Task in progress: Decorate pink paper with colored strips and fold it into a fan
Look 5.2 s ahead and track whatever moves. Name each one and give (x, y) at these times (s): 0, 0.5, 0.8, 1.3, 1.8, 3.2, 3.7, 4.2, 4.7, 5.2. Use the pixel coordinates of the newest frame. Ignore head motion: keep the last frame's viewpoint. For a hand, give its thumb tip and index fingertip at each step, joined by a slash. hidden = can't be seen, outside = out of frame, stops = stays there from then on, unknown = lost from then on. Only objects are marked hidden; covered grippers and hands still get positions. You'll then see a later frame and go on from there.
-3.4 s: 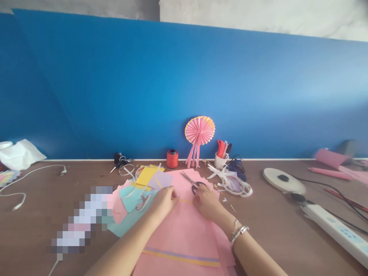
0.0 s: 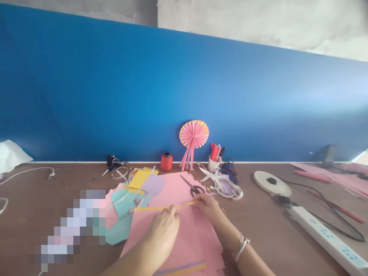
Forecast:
left hand: (165, 228)/(176, 223) (172, 226)/(185, 216) (175, 224)/(185, 216) (174, 223)/(185, 219) (173, 224)/(185, 218) (176, 200)/(178, 205) (161, 194)/(164, 183) (181, 213)/(181, 224) (180, 212)/(182, 220) (180, 211)/(183, 219)

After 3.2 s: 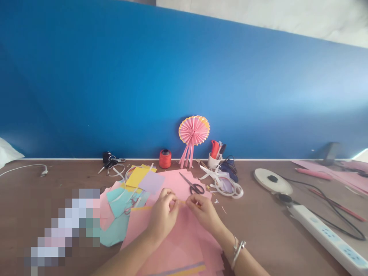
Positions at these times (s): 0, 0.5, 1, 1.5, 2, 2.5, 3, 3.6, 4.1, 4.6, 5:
left hand: (175, 200)/(177, 204) (159, 193)/(163, 181) (179, 212)/(180, 223) (179, 211)/(181, 219) (179, 210)/(181, 218) (178, 213)/(184, 215) (175, 216)/(184, 213) (176, 215)/(184, 212) (179, 203)/(184, 203) (178, 204)/(182, 207) (178, 204)/(182, 207)
right hand: (190, 201)/(189, 207) (193, 201)/(193, 208) (193, 202)/(194, 208) (193, 203)/(194, 208) (193, 203)/(192, 208) (193, 204)/(191, 208) (196, 203)/(197, 207) (190, 202)/(191, 207) (190, 199)/(189, 204) (193, 201)/(190, 205) (194, 202)/(191, 206)

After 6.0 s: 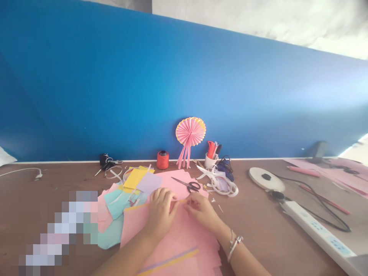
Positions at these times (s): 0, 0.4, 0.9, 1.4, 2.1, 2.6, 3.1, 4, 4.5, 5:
black-handled scissors: (187, 185) (187, 185) (187, 185) (187, 185) (182, 174) (177, 182) (172, 183) stops
lavender paper square: (149, 183) (149, 183) (149, 183) (150, 183) (150, 182) (151, 167) (157, 170) (158, 172) stops
left hand: (176, 202)/(176, 201) (178, 210)/(184, 212) (180, 245)/(189, 229) (143, 183)/(141, 181) (144, 187)/(142, 180) (150, 173)/(150, 169) (157, 175)/(156, 173) (159, 177)/(158, 175) stops
right hand: (188, 203)/(188, 205) (195, 207)/(192, 209) (199, 200)/(192, 195) (196, 189)/(192, 189) (183, 183)/(181, 173) (172, 185)/(173, 183) (168, 187)/(168, 186) stops

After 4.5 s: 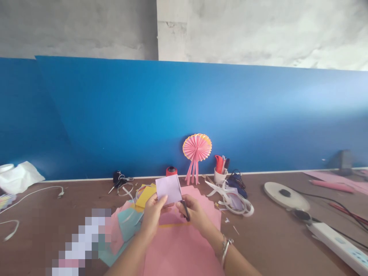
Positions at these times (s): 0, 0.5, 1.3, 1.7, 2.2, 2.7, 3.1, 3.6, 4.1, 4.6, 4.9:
black-handled scissors: (182, 200) (182, 200) (183, 200) (183, 201) (184, 202) (183, 202) (179, 207) (182, 206) (179, 206) stops
lavender paper square: (168, 189) (169, 189) (168, 190) (168, 190) (171, 194) (164, 191) (159, 188) stops
left hand: (169, 194)/(168, 192) (169, 194)/(168, 192) (170, 195)/(168, 192) (170, 195)/(168, 193) (172, 199)/(171, 196) (166, 195)/(165, 193) (161, 193)/(160, 190) (158, 194)/(158, 191) (161, 193)/(160, 189) stops
right hand: (176, 205)/(177, 204) (176, 204)/(178, 204) (176, 205)/(178, 204) (176, 206)/(179, 206) (178, 205)/(179, 206) (178, 205)/(182, 212) (175, 212)/(177, 217) (180, 204)/(179, 208) (174, 212)/(175, 211) stops

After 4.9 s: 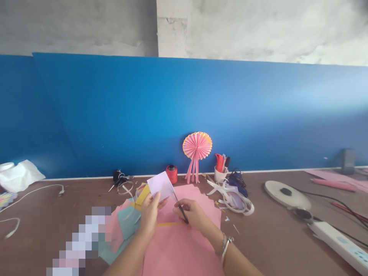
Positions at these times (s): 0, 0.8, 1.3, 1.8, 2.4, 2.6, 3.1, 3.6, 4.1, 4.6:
lavender paper square: (160, 186) (160, 186) (160, 186) (160, 187) (160, 187) (160, 187) (161, 188) (166, 189) (166, 189) (169, 192)
left hand: (161, 192)/(161, 188) (162, 192)/(161, 188) (161, 192)/(161, 188) (162, 192)/(160, 188) (161, 192)/(160, 188) (161, 192)/(160, 189) (162, 193)/(161, 190) (168, 195)/(166, 191) (168, 195)/(166, 191) (171, 197)/(169, 191)

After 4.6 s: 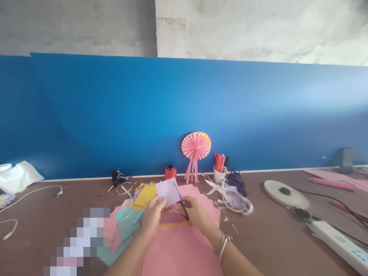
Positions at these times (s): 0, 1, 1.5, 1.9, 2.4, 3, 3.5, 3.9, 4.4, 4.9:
lavender paper square: (168, 192) (170, 195) (158, 188) stops
left hand: (170, 197)/(168, 191) (172, 200)/(171, 193) (160, 192)/(159, 189) (162, 193)/(161, 190) stops
right hand: (175, 207)/(176, 205) (176, 207)/(178, 207) (178, 210)/(178, 212) (175, 214)/(176, 215) stops

